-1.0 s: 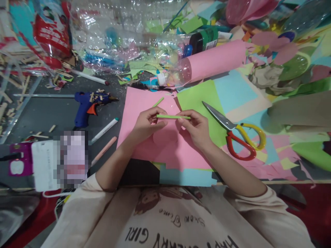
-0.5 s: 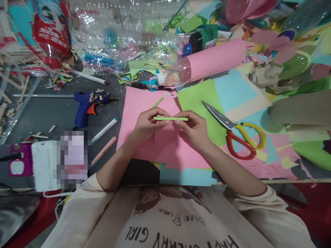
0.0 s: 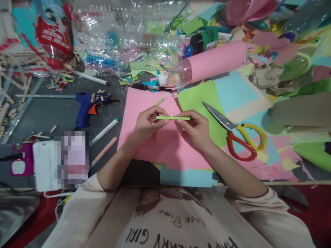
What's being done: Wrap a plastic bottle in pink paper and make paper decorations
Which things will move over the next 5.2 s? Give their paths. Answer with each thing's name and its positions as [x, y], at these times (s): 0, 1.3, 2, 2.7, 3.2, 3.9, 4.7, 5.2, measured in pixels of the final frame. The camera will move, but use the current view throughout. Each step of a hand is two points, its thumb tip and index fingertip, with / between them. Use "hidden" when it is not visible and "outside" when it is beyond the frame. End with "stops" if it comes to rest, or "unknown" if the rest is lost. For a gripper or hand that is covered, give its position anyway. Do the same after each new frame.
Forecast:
left hand: [173, 121]/[166, 118] [174, 121]/[171, 118] [173, 123]/[168, 119] [172, 121]/[162, 118] [172, 121]/[157, 117] [175, 124]/[168, 118] [173, 123]/[170, 119] [170, 117]/[169, 115]

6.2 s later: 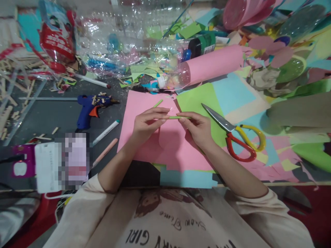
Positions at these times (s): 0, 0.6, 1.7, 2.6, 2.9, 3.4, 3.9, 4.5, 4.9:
rolled green paper tube: [175, 117] [175, 118] [179, 114] [175, 118] [173, 120] [171, 119] [170, 114] [169, 121] [171, 121]
left hand: [170, 120]/[170, 118] [169, 122]/[170, 120] [155, 106]/[151, 109] [158, 111]/[154, 98] [170, 121]/[172, 119] [169, 119]/[170, 119] [167, 118]/[169, 114] [170, 123]/[173, 121] [169, 120]/[170, 121]

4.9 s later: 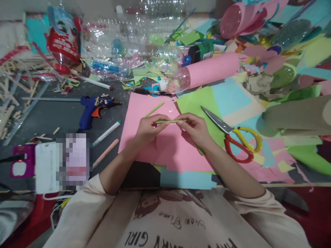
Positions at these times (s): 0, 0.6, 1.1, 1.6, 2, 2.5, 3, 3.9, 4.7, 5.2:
rolled green paper tube: [171, 122] [165, 130] [163, 127] [164, 126] [162, 126] [152, 117] [143, 111] stops
rolled green paper tube: [155, 110] [155, 110] [159, 115] [163, 118] [160, 118] [152, 108] [144, 103] stops
green paper sheet: [199, 110] [199, 110] [199, 110] [199, 110] [199, 107] [211, 112] [209, 112] [206, 111] [207, 121] [207, 121]
scissors with red and yellow handles: [230, 130] [230, 130] [230, 130] [230, 130] [230, 130] [238, 125] stops
left hand: [170, 122]/[170, 123] [148, 114]/[148, 111] [153, 117]/[157, 115] [163, 130]/[164, 125] [165, 135]/[175, 125] [152, 119]/[154, 110] [165, 133]/[168, 134] [165, 131]/[166, 133] [151, 117]/[151, 121] [152, 123]/[150, 114]
right hand: [175, 122]/[175, 123] [170, 127]/[168, 129] [171, 127]/[168, 130] [180, 118]/[176, 121] [187, 113]/[181, 114] [194, 122]/[203, 108] [193, 131]/[196, 120] [197, 123]/[199, 127] [200, 95]/[195, 85] [205, 85]/[200, 60]

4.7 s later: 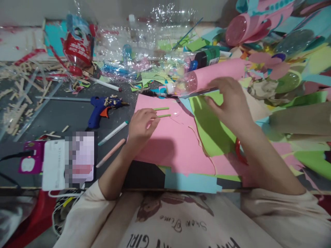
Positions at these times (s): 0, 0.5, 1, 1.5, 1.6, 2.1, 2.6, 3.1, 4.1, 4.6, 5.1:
plastic bottle wrapped in pink paper: [208, 75] [207, 76] [198, 114] [193, 113] [193, 111] [197, 92] [196, 84] [196, 84] [196, 84] [196, 84] [204, 75]
green paper sheet: [213, 123] [213, 123] [213, 123] [213, 123] [213, 123] [213, 123] [213, 123] [216, 122] [199, 156] [184, 166] [200, 158]
left hand: [158, 118]/[158, 122] [158, 124]/[156, 115] [155, 119]/[150, 109] [178, 138]/[183, 130] [180, 141]/[187, 131] [152, 117]/[158, 116] [167, 131]/[175, 130] [189, 139]/[198, 132] unknown
right hand: [206, 97]/[202, 87] [211, 88]/[207, 64] [207, 119]/[190, 113] [195, 132]/[202, 112] [191, 134]/[201, 111] [198, 109]/[206, 94] [195, 142]/[202, 129] [209, 144]/[206, 146] [212, 138]/[212, 132] [189, 140]/[180, 138] [201, 131]/[192, 125]

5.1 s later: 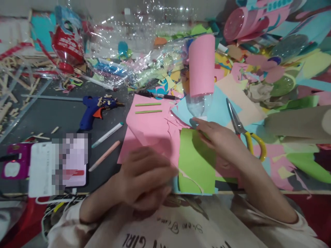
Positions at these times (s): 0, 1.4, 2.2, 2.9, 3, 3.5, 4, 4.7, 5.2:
plastic bottle wrapped in pink paper: [202, 77] [217, 84] stops
green paper sheet: [197, 161] [175, 146] [175, 135] [170, 137] [171, 146] [172, 154] [183, 121] [179, 144] [177, 148]
right hand: [198, 134]/[189, 127] [190, 128]/[190, 122] [208, 115]/[204, 116] [196, 132]/[198, 134] [193, 129]/[193, 131] [184, 132]/[185, 131] [206, 116]/[212, 115] [202, 132]/[206, 134] [186, 136]/[178, 127]

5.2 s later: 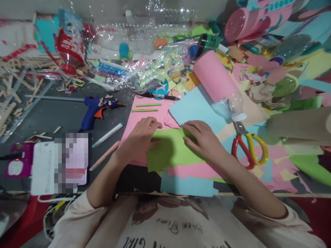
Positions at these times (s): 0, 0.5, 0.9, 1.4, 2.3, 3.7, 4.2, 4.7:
green paper sheet: [177, 148] [174, 143] [176, 143] [177, 144] [174, 143] [173, 140] stops
thin pink paper strip: [169, 120] [169, 120] [180, 116] [233, 93] hidden hidden hidden hidden
left hand: [158, 139]/[160, 131] [156, 128]/[157, 126] [169, 142]/[174, 134] [169, 142]/[173, 131] [170, 143]/[172, 127] [173, 147]/[180, 133] [162, 136]/[170, 126] [146, 121]/[146, 126]
right hand: [186, 136]/[178, 127] [186, 128]/[181, 131] [187, 119]/[186, 126] [266, 82]/[267, 69] [185, 115]/[177, 112] [224, 138]/[218, 134] [175, 140]/[171, 122] [174, 139]/[168, 128]

